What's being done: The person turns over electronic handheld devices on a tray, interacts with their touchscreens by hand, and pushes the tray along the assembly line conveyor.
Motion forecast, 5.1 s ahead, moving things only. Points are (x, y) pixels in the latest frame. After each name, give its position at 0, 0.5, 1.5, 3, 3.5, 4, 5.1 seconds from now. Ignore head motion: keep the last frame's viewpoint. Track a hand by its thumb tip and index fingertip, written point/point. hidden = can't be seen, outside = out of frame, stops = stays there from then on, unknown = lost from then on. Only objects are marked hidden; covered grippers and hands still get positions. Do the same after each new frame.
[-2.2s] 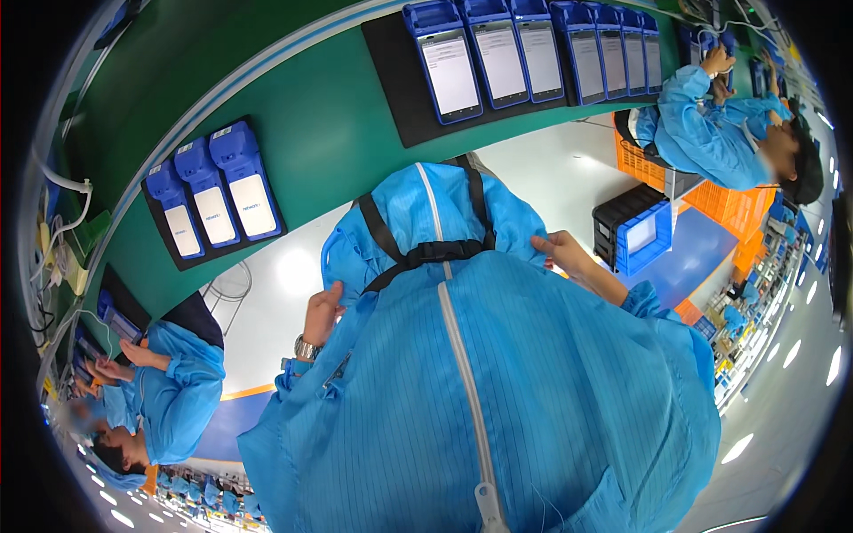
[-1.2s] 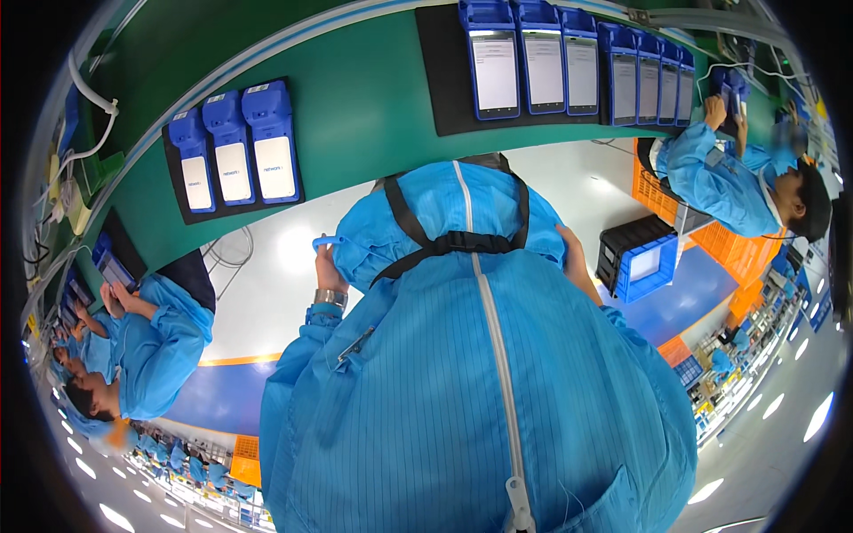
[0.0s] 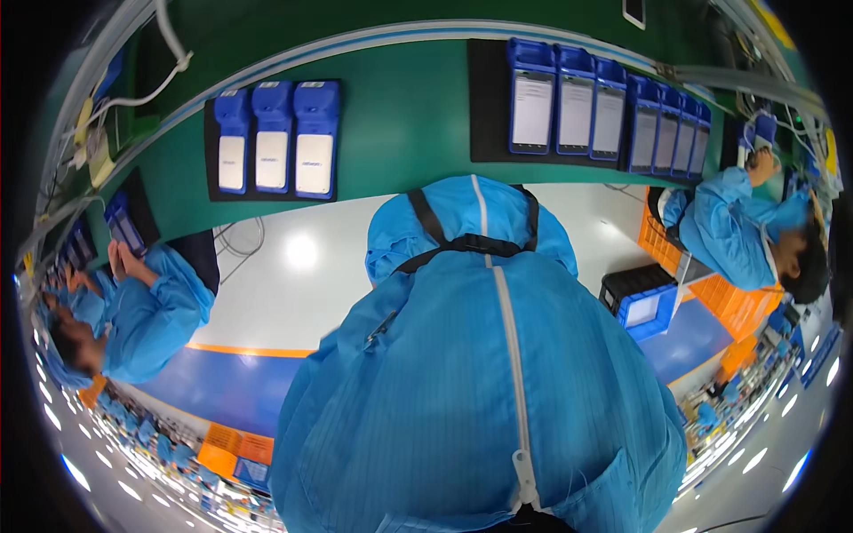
blue handheld terminal: (232, 141) (232, 141) (304, 124) (313, 133) (297, 125) stops
blue handheld terminal: (272, 137) (272, 137) (363, 107) (367, 111) (363, 105) (363, 96) (375, 102)
blue handheld terminal: (315, 140) (315, 140) (417, 96) (404, 90) (413, 69) (454, 80) (438, 88)
black tray mat: (272, 144) (272, 144) (362, 124) (374, 113) stops
left hand: (379, 249)/(380, 247) (276, 205)/(277, 195) (287, 161)/(277, 162) (290, 130)/(305, 122) (387, 127)/(350, 106) (393, 118)/(348, 92) (344, 115)/(337, 100)
right hand: (556, 243)/(549, 247) (483, 160)/(479, 162) (419, 118)/(446, 91) (414, 128)/(421, 74) (423, 107)/(434, 58) (472, 75)/(441, 75) (441, 88)/(442, 78)

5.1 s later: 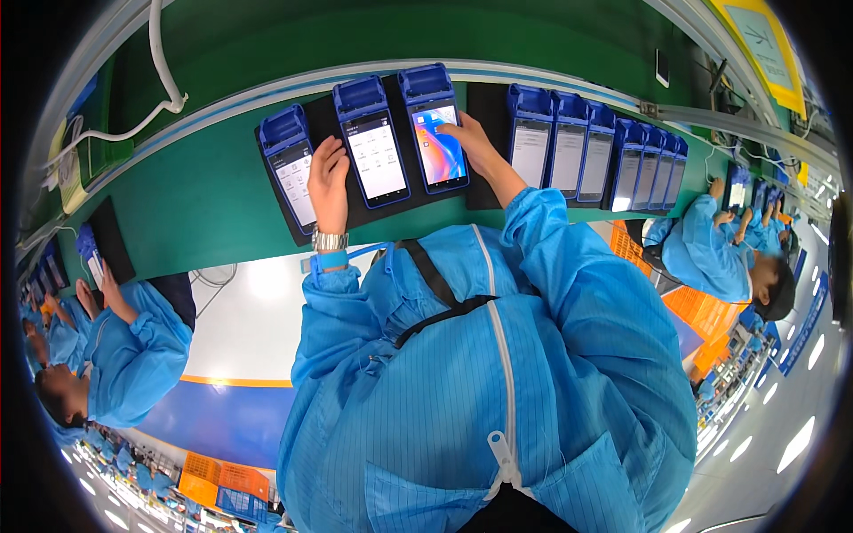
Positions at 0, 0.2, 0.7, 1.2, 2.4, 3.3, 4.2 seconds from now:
black tray mat: (546, 147) (546, 147) (546, 147) (546, 147) (546, 147) (546, 147) (528, 155)
left hand: (341, 158)/(332, 140) (313, 184)/(307, 167) (308, 196)/(277, 190) (295, 183)/(284, 187) (374, 197)/(351, 170) (329, 164)/(323, 156) (258, 148)/(262, 140)
right hand: (438, 131)/(438, 118) (439, 131)/(439, 119) (439, 148)/(457, 117) (431, 165)/(463, 123) (454, 160)/(451, 127) (476, 170)/(476, 143) (542, 212)/(544, 211)

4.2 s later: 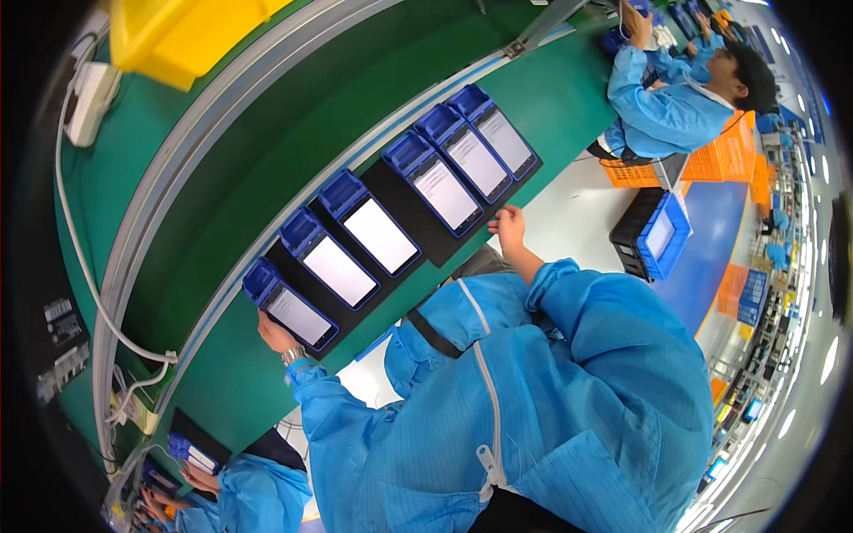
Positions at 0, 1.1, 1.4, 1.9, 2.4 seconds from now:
blue handheld terminal: (289, 306) (302, 293) (293, 291) stops
black tray mat: hidden (219, 393) (219, 393) (217, 407) (220, 410)
left hand: (260, 315)/(260, 306) (278, 295)/(280, 283) (281, 331)/(282, 323) (328, 403)/(328, 396) (318, 411)/(314, 405)
right hand: (501, 211)/(504, 206) (473, 233)/(478, 224) (365, 300)/(358, 297) (248, 381)/(252, 363) (249, 367)/(258, 365)

